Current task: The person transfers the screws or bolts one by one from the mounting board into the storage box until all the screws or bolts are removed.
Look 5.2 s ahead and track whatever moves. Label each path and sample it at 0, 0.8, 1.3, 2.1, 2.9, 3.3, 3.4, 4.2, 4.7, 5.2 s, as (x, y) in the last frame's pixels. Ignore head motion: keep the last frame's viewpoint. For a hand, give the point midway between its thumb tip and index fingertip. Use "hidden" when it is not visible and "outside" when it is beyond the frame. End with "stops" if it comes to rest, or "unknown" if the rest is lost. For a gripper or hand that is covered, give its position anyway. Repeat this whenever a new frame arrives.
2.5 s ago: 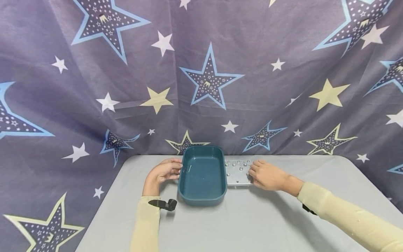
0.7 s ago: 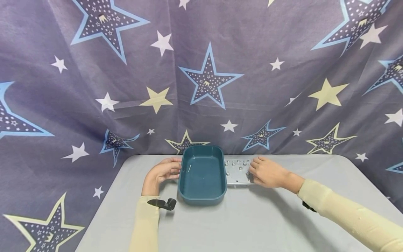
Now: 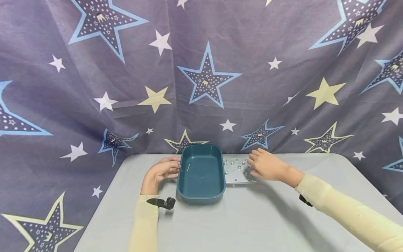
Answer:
small silver screw: hidden hidden hidden hidden hidden (201, 157) (200, 158) (192, 163) (190, 168) (187, 171)
right hand: (246, 167) (237, 157) (228, 152) (216, 150) (206, 150) (201, 151) (199, 153) (189, 158) (189, 162) (186, 167)

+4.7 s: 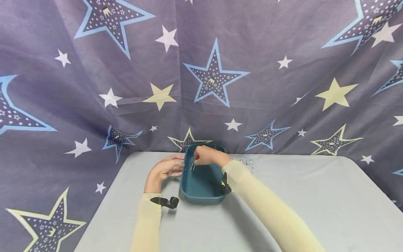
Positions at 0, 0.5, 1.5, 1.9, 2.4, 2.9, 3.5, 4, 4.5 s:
right hand: (193, 161) (189, 166) stops

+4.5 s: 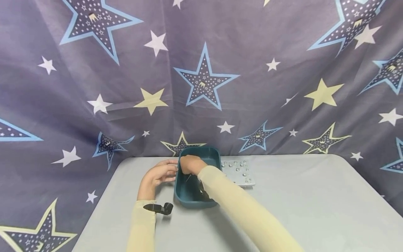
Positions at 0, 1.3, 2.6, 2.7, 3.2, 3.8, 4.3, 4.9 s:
right hand: (182, 169) (235, 159) (242, 169) stops

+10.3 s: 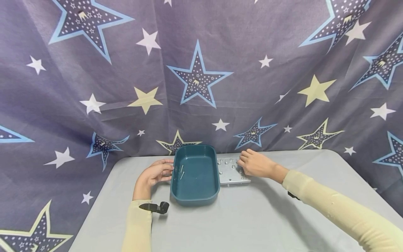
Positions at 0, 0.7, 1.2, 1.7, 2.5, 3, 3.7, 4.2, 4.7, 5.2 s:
small silver screw: hidden hidden (241, 166) (240, 165) (232, 166) (219, 161) (201, 157) (194, 158) (190, 162) (188, 166)
right hand: (236, 164) (238, 163) (239, 162) (238, 162) (233, 157) (221, 154) (202, 154) (195, 156) (189, 157) (187, 161)

